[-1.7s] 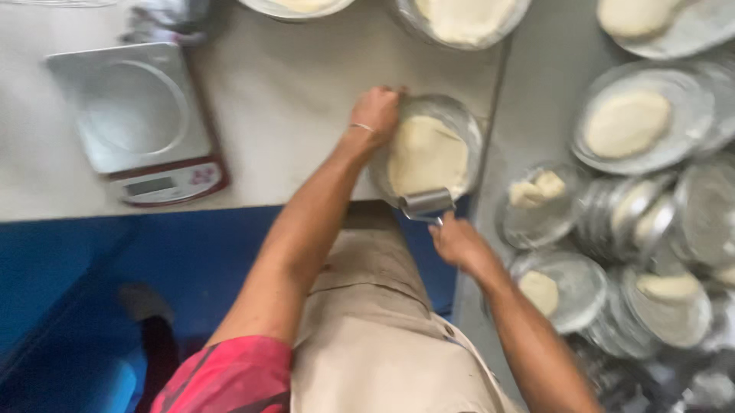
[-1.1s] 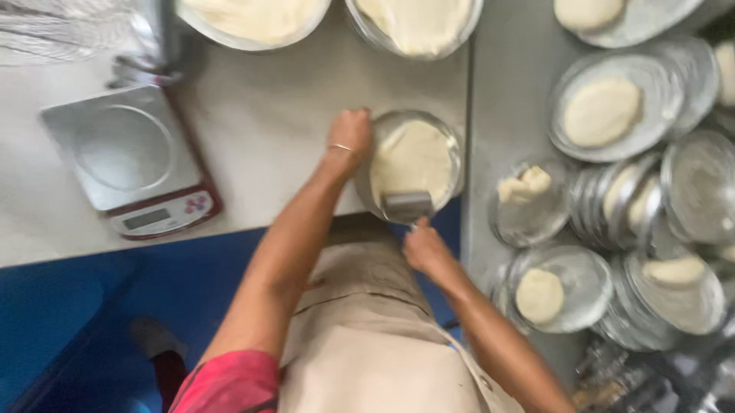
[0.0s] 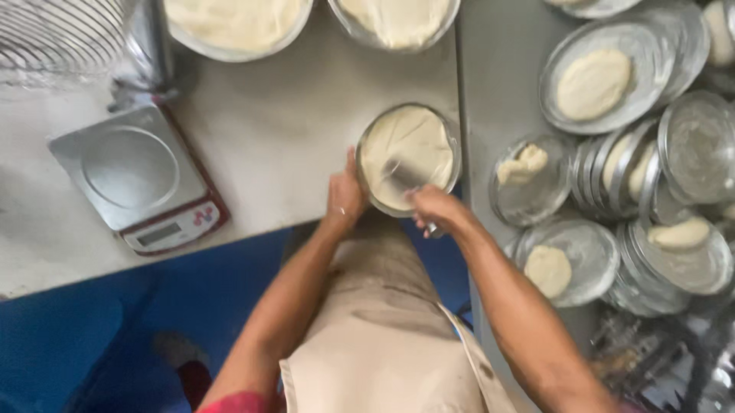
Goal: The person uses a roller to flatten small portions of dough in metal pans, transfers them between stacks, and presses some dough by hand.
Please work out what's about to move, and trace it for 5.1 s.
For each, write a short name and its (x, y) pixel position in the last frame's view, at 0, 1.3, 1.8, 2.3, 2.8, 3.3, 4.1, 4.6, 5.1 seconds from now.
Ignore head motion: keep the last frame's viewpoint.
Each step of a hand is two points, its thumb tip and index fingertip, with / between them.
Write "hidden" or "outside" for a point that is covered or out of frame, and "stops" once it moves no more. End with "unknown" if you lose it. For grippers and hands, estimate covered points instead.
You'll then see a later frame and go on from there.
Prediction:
small steel dough roller: (408, 181) outside outside outside outside (381, 49) (146, 402) (295, 297) (409, 66)
metal pan with flattened dough: (408, 158) outside outside outside outside (376, 170) outside outside outside
stack of pans with flattened dough: (394, 14) hidden outside outside (406, 2) (376, 167) outside outside outside
left hand: (359, 164)/(352, 138) outside outside outside (418, 52)/(373, 70) (383, 195)/(350, 188) outside outside (315, 187)/(291, 173)
right hand: (415, 206)/(427, 192) outside outside outside outside (397, 85)/(391, 84) outside/(166, 393) (313, 321)/(323, 309) (399, 97)/(411, 102)

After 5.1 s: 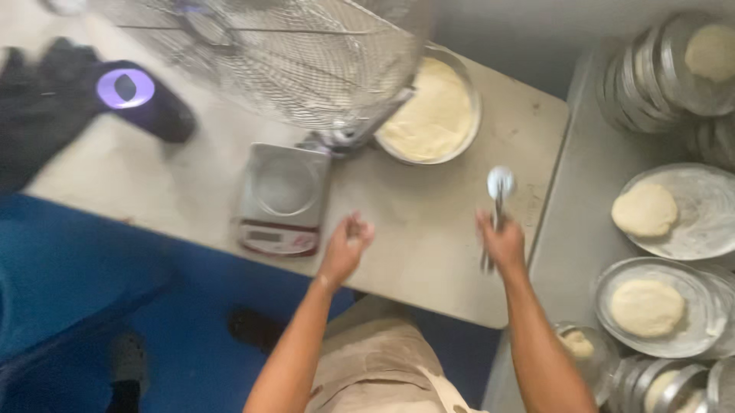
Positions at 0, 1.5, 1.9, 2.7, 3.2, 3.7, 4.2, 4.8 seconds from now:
small steel dough roller: (498, 197) (515, 124) (493, 234) (109, 385) (394, 354) (461, 379) outside outside
stack of wider pans with flattened dough: (428, 108) (452, 177) (416, 298) outside outside hidden hidden hidden
greased round metal pan: (586, 358) (586, 358) (586, 358) (586, 358) (586, 358) (586, 358) (586, 358) (460, 395)
lumpy piece of dough: (577, 343) (577, 343) (577, 343) (577, 343) (577, 343) (577, 343) (577, 343) (421, 359)
left hand: (373, 233)/(359, 214) (416, 198)/(389, 189) (367, 314)/(358, 281) outside outside (312, 317)/(306, 300) outside/(541, 392) (446, 393)/(442, 391)
right hand: (479, 214)/(484, 227) (503, 156)/(498, 154) (441, 238)/(428, 226) outside/(122, 393) (389, 388)/(394, 366) (458, 406)/(466, 396) outside outside

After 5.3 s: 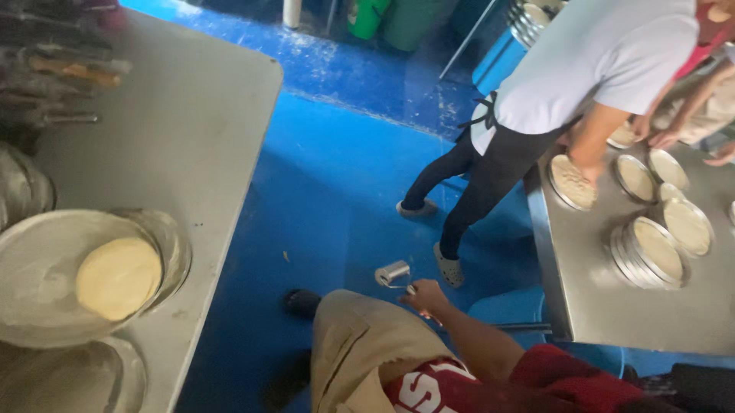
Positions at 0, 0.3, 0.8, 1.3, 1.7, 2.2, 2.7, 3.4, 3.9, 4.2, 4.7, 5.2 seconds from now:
small steel dough roller: (396, 278) (420, 254) (412, 187) (399, 183) (393, 187) (422, 192) (410, 206) (277, 196) (259, 186) (266, 185) (296, 195) (286, 197)
greased round metal pan: (76, 278) (119, 348) (144, 272) (72, 347) (72, 347) (72, 347) (72, 347) (20, 347) (46, 330) (51, 330) (68, 325) (78, 309)
lumpy piece of dough: (118, 278) (144, 384) (195, 248) (187, 258) (194, 272) (232, 198) (247, 185) (223, 193) (229, 181) (232, 179) (240, 182) (245, 165)
left hand: (130, 296)/(135, 298) (159, 378)/(165, 378) (172, 241)/(158, 240) (204, 252)/(196, 253) (192, 266)/(182, 262) (224, 213)/(195, 203) (281, 183)/(255, 148) (175, 194)/(173, 174) (184, 196)/(187, 173) (187, 193)/(189, 177) (198, 191)/(202, 185) (206, 189)/(212, 184)
right hand: (400, 299)/(412, 301) (423, 276)/(431, 272) (405, 217)/(419, 223) (392, 211)/(406, 215) (386, 213)/(402, 218) (411, 220)/(427, 227) (413, 228)/(431, 230) (291, 207)/(297, 184) (292, 211)/(295, 198) (289, 209)/(294, 186) (321, 204)/(319, 176) (306, 222)/(307, 208)

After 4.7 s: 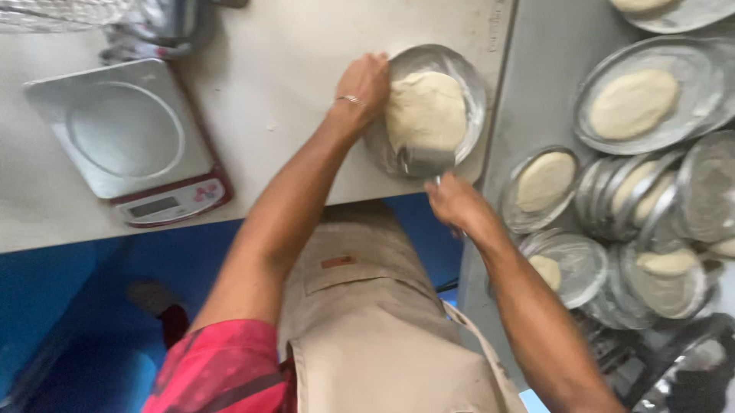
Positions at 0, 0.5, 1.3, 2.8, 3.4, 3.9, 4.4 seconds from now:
small steel dough roller: (427, 165) (426, 160) (456, 126) (443, 143) (491, 121) (458, 75) (505, 107)
greased round metal pan: (425, 111) (451, 112) (426, 101) (432, 102) (414, 110) (398, 94) (329, 105)
lumpy piece of dough: (426, 115) (444, 111) (450, 101) (444, 102) (437, 104) (423, 88) (386, 71)
left hand: (385, 75)/(387, 72) (387, 80)/(388, 80) (388, 105)/(399, 70) (389, 91)/(401, 63) (386, 63)/(395, 53) (377, 49)/(393, 33) (329, 61)/(333, 31)
right hand: (449, 195)/(464, 175) (420, 192)/(429, 183) (452, 147)/(480, 120) (451, 175)/(468, 164) (509, 129)/(511, 105) (492, 99)/(493, 90) (528, 144)/(534, 124)

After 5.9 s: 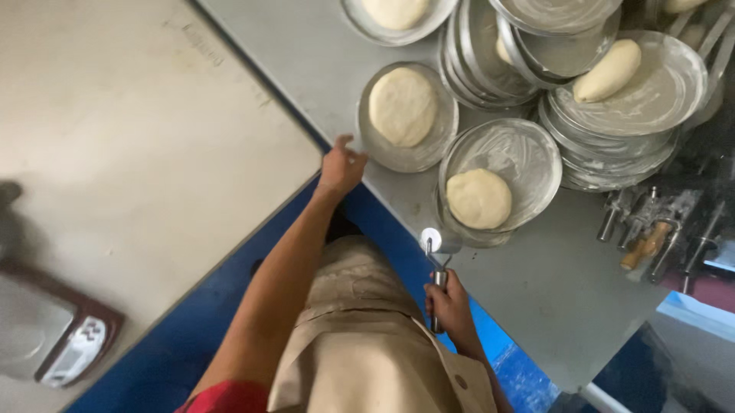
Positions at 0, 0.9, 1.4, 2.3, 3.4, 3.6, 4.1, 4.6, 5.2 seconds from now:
small steel dough roller: (439, 250) (455, 239) (447, 228) (452, 260) (358, 186) (326, 131) (348, 190) (342, 185) (351, 183)
greased round metal pan: (407, 116) (407, 116) (407, 116) (407, 116) (407, 116) (323, 128) (337, 141) (351, 141) (363, 154)
round portion of dough: (402, 107) (347, 157) (363, 156) (327, 133) (285, 117) (297, 119) (315, 135) (336, 134) (355, 144)
left hand: (364, 155)/(349, 137) (326, 145)/(313, 126) (357, 179)/(345, 167) (374, 154)/(361, 116) (249, 84)/(238, 61) (261, 76)/(272, 72) (268, 94)/(284, 80) (281, 108)/(289, 111) (299, 120)/(301, 129)
right hand: (426, 286)/(430, 279) (438, 272)/(442, 265) (423, 257)/(427, 251) (430, 289)/(437, 281) (351, 215)/(367, 205) (338, 175)/(353, 169) (360, 217)/(374, 202) (343, 215)/(351, 192) (350, 212)/(369, 195)

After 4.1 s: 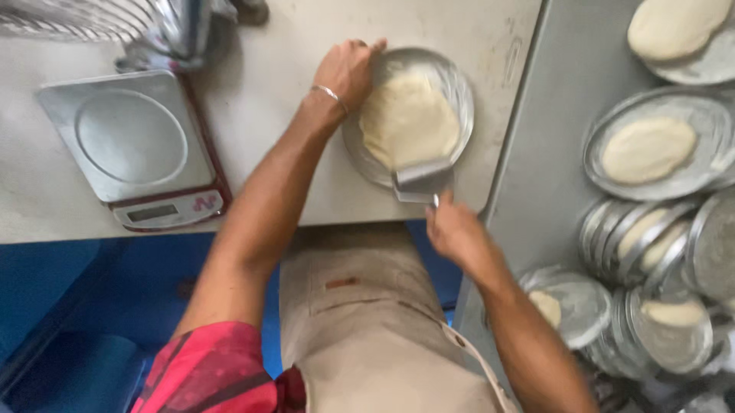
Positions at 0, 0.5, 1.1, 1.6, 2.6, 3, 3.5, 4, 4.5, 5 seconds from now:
small steel dough roller: (424, 181) (418, 176) (420, 170) (449, 146) (456, 238) (508, 235) (520, 235) (465, 197) (446, 116) (440, 171)
greased round metal pan: (408, 118) (424, 121) (431, 137) (441, 127) (412, 18) outside stops
round portion of dough: (409, 122) (427, 121) (437, 131) (440, 124) (411, 17) outside stops
metal pan with round dough portion: (659, 147) (659, 147) (659, 147) (659, 147) (659, 147) (637, 124) (462, 156) (423, 94) (422, 103) (428, 111)
left hand: (362, 60)/(381, 43) (368, 76)/(372, 79) (379, 91)/(375, 99) (376, 118)/(383, 90) (363, 32)/outside (594, 108)/(601, 71) (421, 118)/(417, 106) (372, 62)/(372, 35) (373, 60)/(378, 53) (378, 57)/(378, 67)
right hand: (435, 214)/(450, 199) (416, 207)/(428, 185) (416, 201)/(435, 185) (435, 182)/(451, 175) (459, 272)/(464, 264) (502, 266)/(503, 260) (501, 255)/(500, 260) (462, 226)/(473, 212) (486, 152)/(485, 144) (452, 187)/(457, 169)

